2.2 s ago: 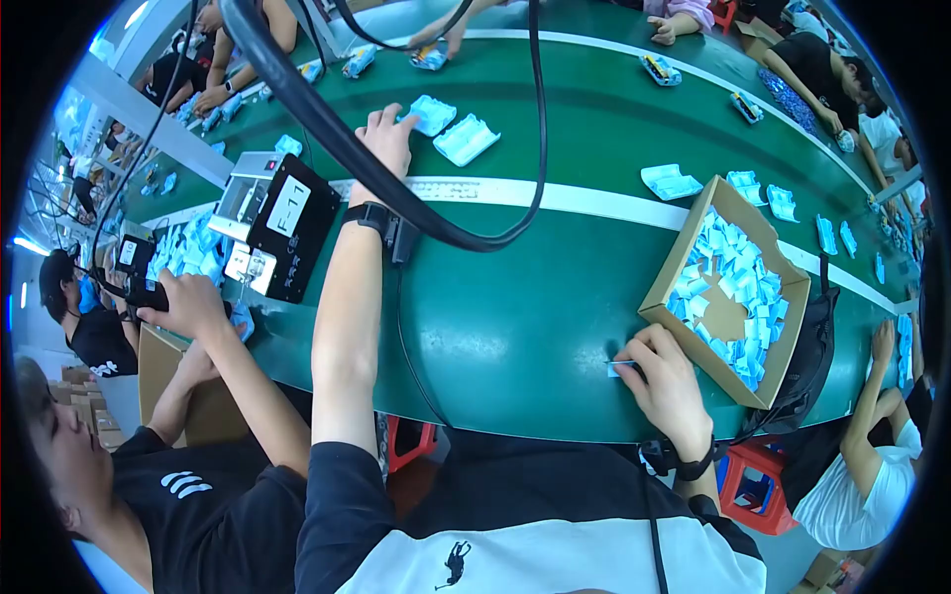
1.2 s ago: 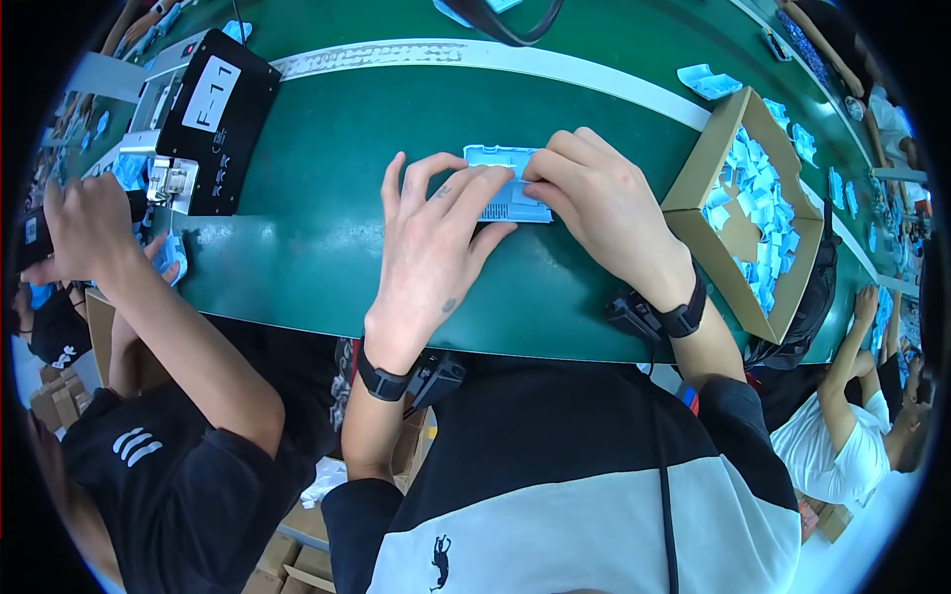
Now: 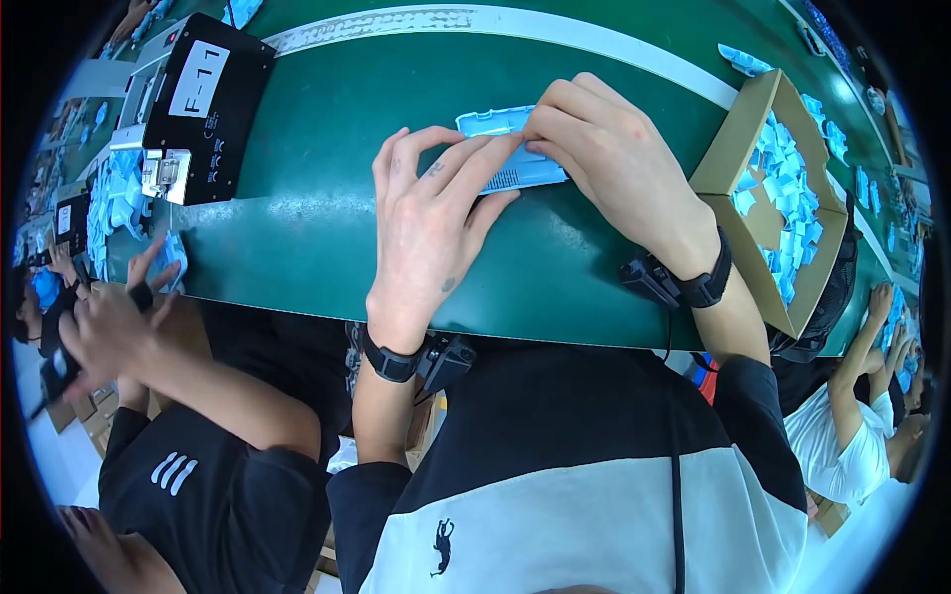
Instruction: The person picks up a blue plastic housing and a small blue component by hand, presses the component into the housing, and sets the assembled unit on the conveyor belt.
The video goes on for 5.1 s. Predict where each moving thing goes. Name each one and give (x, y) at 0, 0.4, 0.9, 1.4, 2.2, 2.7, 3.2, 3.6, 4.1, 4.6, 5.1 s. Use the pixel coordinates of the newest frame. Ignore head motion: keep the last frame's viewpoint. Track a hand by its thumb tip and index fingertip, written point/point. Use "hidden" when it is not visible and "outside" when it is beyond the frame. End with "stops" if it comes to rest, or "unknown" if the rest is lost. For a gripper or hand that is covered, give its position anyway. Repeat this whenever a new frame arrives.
blue plastic housing: (510, 148) (516, 151) (528, 167) outside stops
blue plastic housing: (169, 260) (169, 260) (169, 260) (169, 260) (456, 161) (543, 205) (522, 202) (526, 205) (558, 125) (680, 44) (680, 44)
small blue component: hidden hidden hidden hidden (769, 196) (621, 185) (544, 195) (541, 190) hidden hidden hidden
left hand: (506, 192)/(514, 144) (508, 191)/(515, 152) (504, 212)/(501, 180) (506, 210)/(499, 154) (407, 193)/(387, 154) (528, 253)/(517, 208) (539, 253)/(521, 207) (538, 244)/(537, 205) (470, 207)/(450, 170) (441, 151)/(433, 109) outside
right hand: (535, 147)/(539, 135) (531, 146)/(542, 136) (596, 160)/(595, 143) (603, 189)/(585, 143) (770, 198)/(775, 198) (633, 201)/(634, 172) (572, 222)/(557, 206) (566, 209)/(565, 202) (589, 167)/(581, 143) (787, 194)/(793, 169) (738, 246)/(741, 233)

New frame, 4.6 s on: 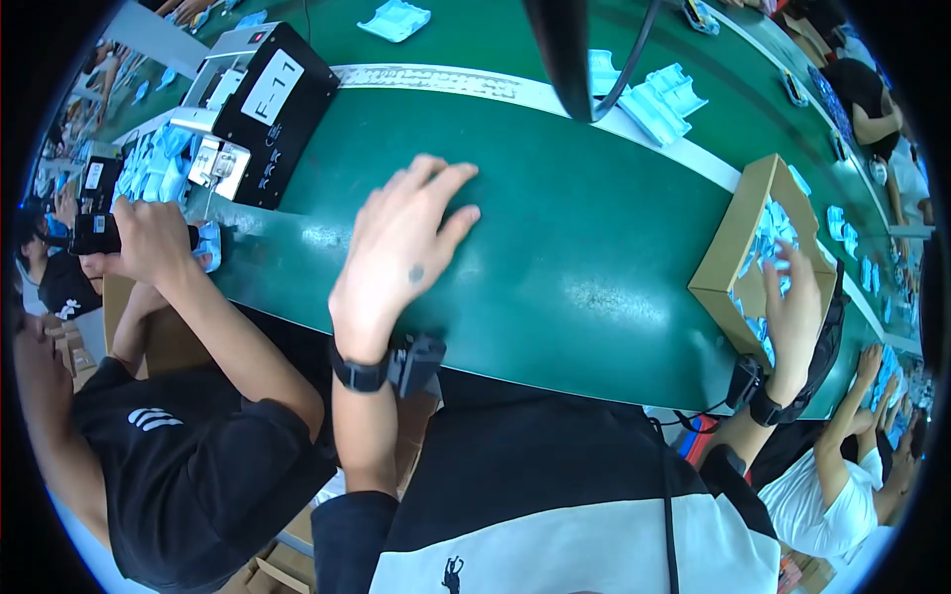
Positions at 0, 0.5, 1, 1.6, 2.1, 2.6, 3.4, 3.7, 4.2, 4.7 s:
blue plastic housing: (394, 19) (404, 20) (517, 147) (504, 241) (549, 270) (551, 266) (524, 53) (524, 53) hidden hidden
blue plastic housing: hidden hidden hidden (319, 245) (319, 245) (319, 245) (319, 245) (346, 245) (515, 250) (499, 243)
small blue component: hidden (723, 316) (716, 282) (614, 290) (562, 260) (557, 258) hidden hidden hidden hidden
small blue component: hidden hidden hidden hidden hidden hidden hidden hidden (757, 276) (602, 268)
left hand: (470, 212)/(467, 173) (381, 41)/(385, 19) (490, 176)/(487, 156) (499, 278)/(489, 233) (550, 306)/(549, 262) (545, 295)/(553, 256) (349, 248)/(321, 207) (375, 261)/(349, 224) (470, 275)/(462, 227) (507, 284)/(492, 237)
right hand: (774, 265)/(781, 240) (726, 316)/(729, 303) (731, 277)/(732, 269) (626, 288)/(618, 259) (575, 273)/(575, 264) (576, 257)/(571, 245) (727, 323)/(725, 290) (731, 310)/(729, 283) (750, 296)/(760, 289) (620, 254)/(625, 242)

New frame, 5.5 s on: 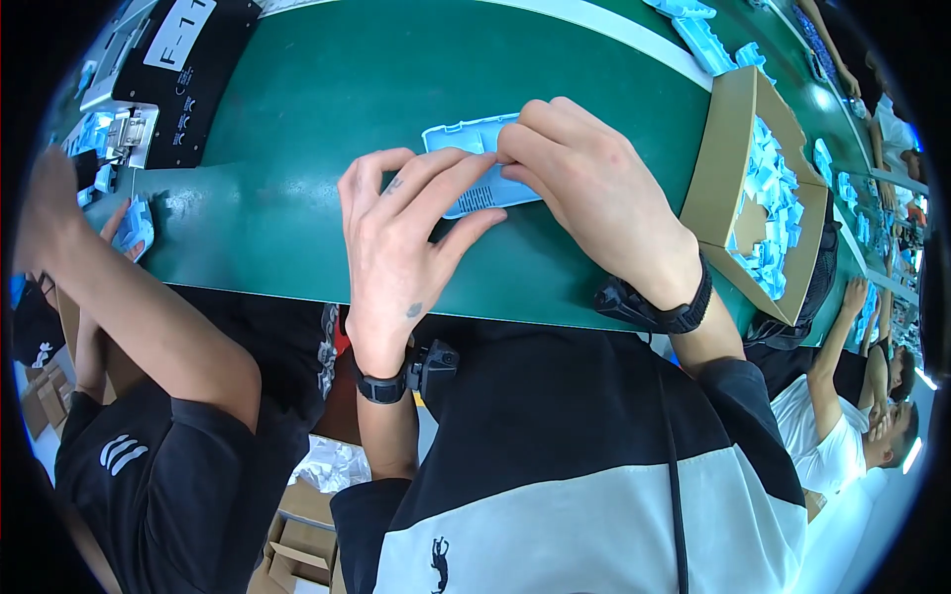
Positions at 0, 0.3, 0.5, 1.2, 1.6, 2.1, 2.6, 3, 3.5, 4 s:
blue plastic housing: (481, 165) (480, 162) (482, 158) (482, 157) (485, 138) (510, 131) (513, 128) (505, 149) outside hidden
blue plastic housing: (134, 229) (134, 229) (134, 229) (134, 229) (134, 229) (134, 229) (134, 229) (134, 229) (134, 229) (235, 191)
left hand: (493, 215)/(481, 161) (491, 214)/(478, 157) (492, 210)/(480, 154) (488, 206)/(485, 161) (491, 193)/(493, 146) (509, 123)/(503, 95) (514, 126)/(498, 122) (506, 142)/(484, 141) (485, 27)/outside (266, 203)/(226, 177)

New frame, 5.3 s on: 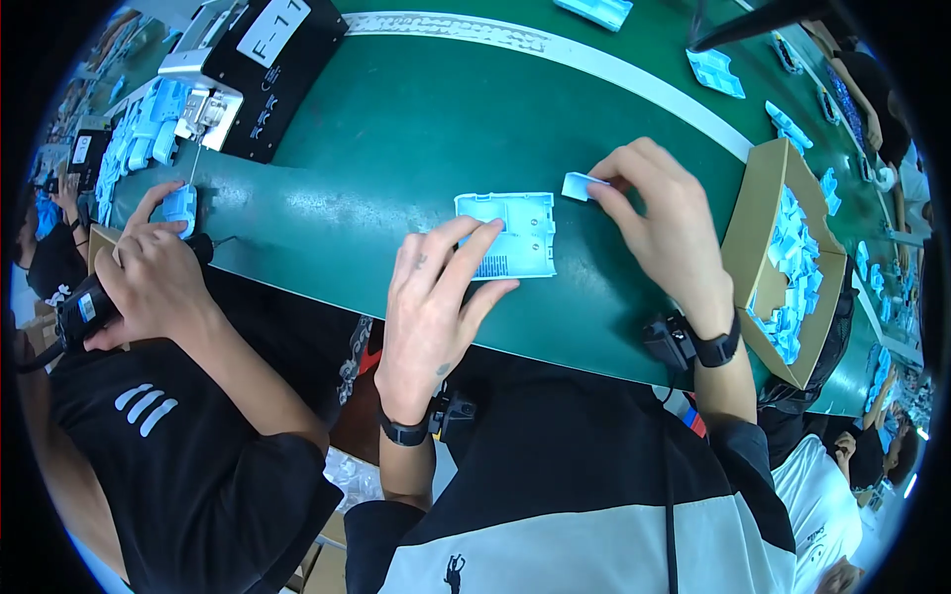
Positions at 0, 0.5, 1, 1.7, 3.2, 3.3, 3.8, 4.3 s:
blue plastic housing: (505, 235) (515, 237) (507, 239) (558, 8) (605, 44) stops
blue plastic housing: hidden hidden hidden outside (513, 186) (521, 192) (522, 190) (514, 190)
small blue component: (581, 187) (534, 226) hidden hidden hidden hidden hidden hidden
left hand: (502, 285)/(493, 222) (517, 287)/(517, 234) (502, 291)/(513, 237) (504, 48)/outside (504, 236)/(499, 221) (516, 241)/(509, 217) (527, 239)/(521, 192) (527, 240)/(524, 193)
right hand: (592, 209)/(594, 192) (548, 237)/(557, 228) (648, 253)/(648, 221) (736, 266)/(743, 228) (552, 201)/(550, 187) (546, 193)/(544, 180) (547, 197)/(551, 188) (549, 182)/(549, 174)

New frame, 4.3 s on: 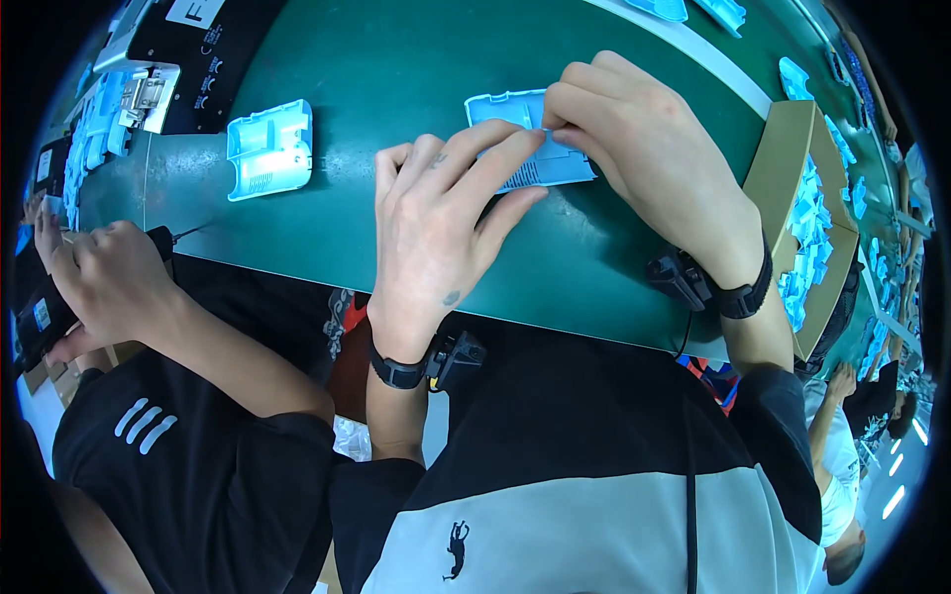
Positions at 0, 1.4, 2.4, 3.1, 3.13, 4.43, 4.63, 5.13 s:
blue plastic housing: (529, 140) (750, 25) stops
blue plastic housing: (269, 150) (269, 150) (543, 168) (542, 167) (541, 166) (540, 146) (534, 156) (510, 135)
small blue component: hidden hidden (647, 204) (559, 168) (558, 167) (556, 154) hidden hidden
left hand: (536, 192)/(535, 138) (467, 103)/(437, 20) (537, 220)/(537, 153) (542, 220)/(537, 164) (542, 220)/(537, 164) (545, 210)/(544, 157) (539, 218)/(543, 167) (534, 187)/(530, 125)
right hand: (565, 127)/(566, 118) (769, 254)/(771, 248) (648, 201)/(646, 181) (571, 175)/(569, 162) (570, 178)/(568, 164) (562, 160)/(573, 148) (648, 164)/(643, 142) (764, 250)/(766, 226)

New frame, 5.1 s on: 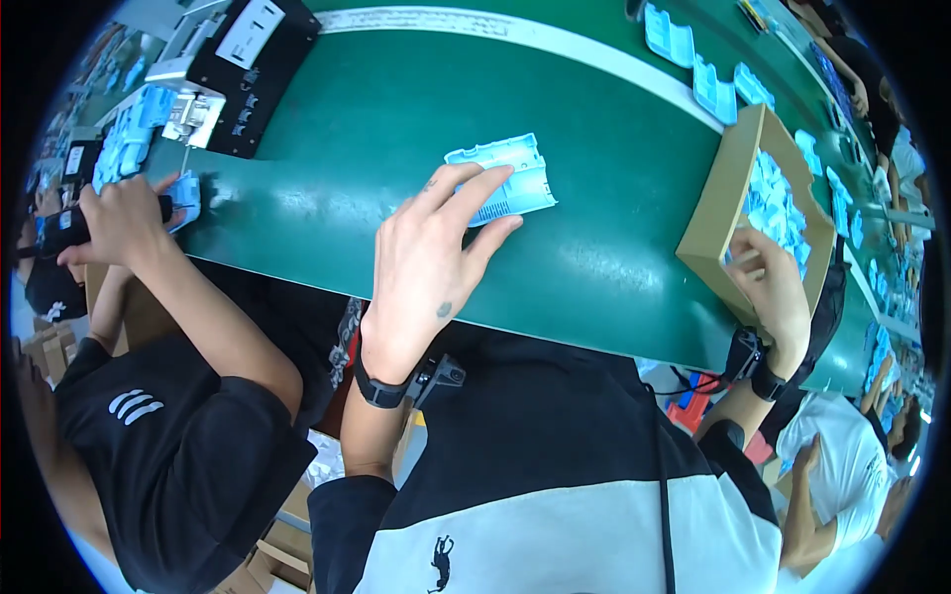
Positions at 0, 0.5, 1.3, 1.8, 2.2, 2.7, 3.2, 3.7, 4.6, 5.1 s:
blue plastic housing: (501, 178) (617, 27) stops
blue plastic housing: hidden outside (513, 92) (523, 181) (514, 200) (513, 203) (517, 199) (517, 45) (551, 17) (551, 17)
blue plastic housing: (183, 199) (183, 199) (183, 199) (183, 199) (183, 199) (183, 199) (183, 199) (183, 199) (351, 176) (461, 151)
small blue component: hidden hidden (738, 242) (650, 212) (591, 185) (533, 196) (528, 184) hidden hidden hidden
small blue component: hidden hidden hidden hidden hidden hidden hidden hidden (725, 204) (549, 178)
left hand: (516, 218)/(512, 166) (428, 23)/outside (471, 119)/(472, 105) (508, 221)/(509, 173) (521, 241)/(512, 185) (524, 242)/(508, 182) (527, 242)/(514, 184) (526, 145)/(535, 69) (400, 231)/(368, 181) (472, 218)/(448, 155)
right hand: (737, 271)/(738, 248) (734, 248)/(738, 245) (730, 246)/(744, 237) (658, 214)/(646, 196) (608, 181)/(593, 167) (542, 203)/(544, 193) (541, 199)/(539, 186) (751, 272)/(754, 252) (727, 227)/(734, 210) (575, 175)/(566, 158)

